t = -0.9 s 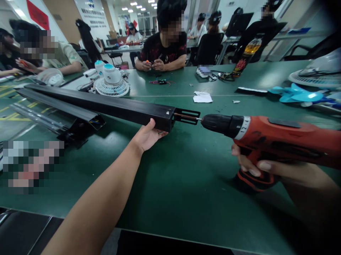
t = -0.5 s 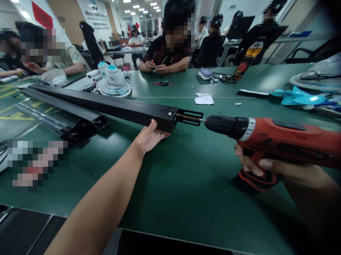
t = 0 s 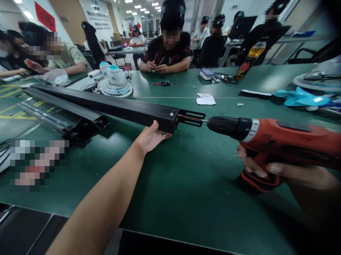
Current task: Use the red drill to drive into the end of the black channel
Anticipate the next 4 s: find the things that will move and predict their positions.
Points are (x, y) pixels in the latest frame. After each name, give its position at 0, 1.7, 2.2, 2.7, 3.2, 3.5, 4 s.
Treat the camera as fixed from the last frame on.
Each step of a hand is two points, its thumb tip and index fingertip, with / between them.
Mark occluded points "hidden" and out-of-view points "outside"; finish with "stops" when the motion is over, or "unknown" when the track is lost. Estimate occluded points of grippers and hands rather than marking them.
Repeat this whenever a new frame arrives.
left hand: (157, 117)/(165, 120) (165, 134)/(160, 132) (167, 132)/(162, 130) (167, 132)/(165, 125) stops

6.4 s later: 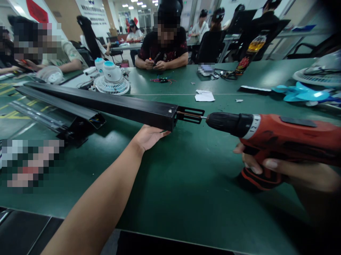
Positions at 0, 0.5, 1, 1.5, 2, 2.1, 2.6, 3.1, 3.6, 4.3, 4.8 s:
right hand: (266, 163)/(240, 148) (265, 163)/(238, 149) (266, 163)/(239, 148) (266, 162)/(240, 148) (267, 163)/(241, 149) (266, 163)/(240, 149) (266, 163)/(239, 148) (266, 161)/(240, 147) (266, 162)/(236, 142) (266, 164)/(243, 147) (266, 165)/(242, 149)

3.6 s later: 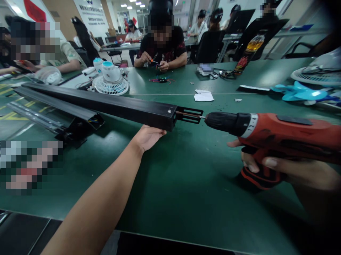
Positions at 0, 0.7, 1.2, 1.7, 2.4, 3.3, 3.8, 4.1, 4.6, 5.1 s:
right hand: (265, 161)/(235, 142) (265, 164)/(242, 147) (265, 164)/(241, 148) (266, 164)/(242, 148) (265, 161)/(234, 140) (265, 165)/(243, 149) (264, 164)/(244, 150) (265, 162)/(237, 146) (263, 162)/(240, 148) (268, 164)/(242, 148)

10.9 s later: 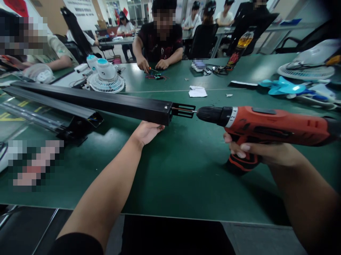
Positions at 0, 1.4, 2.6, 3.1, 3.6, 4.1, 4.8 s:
red cordless drill: (257, 128) (249, 124) (252, 124) (252, 125) (251, 124) stops

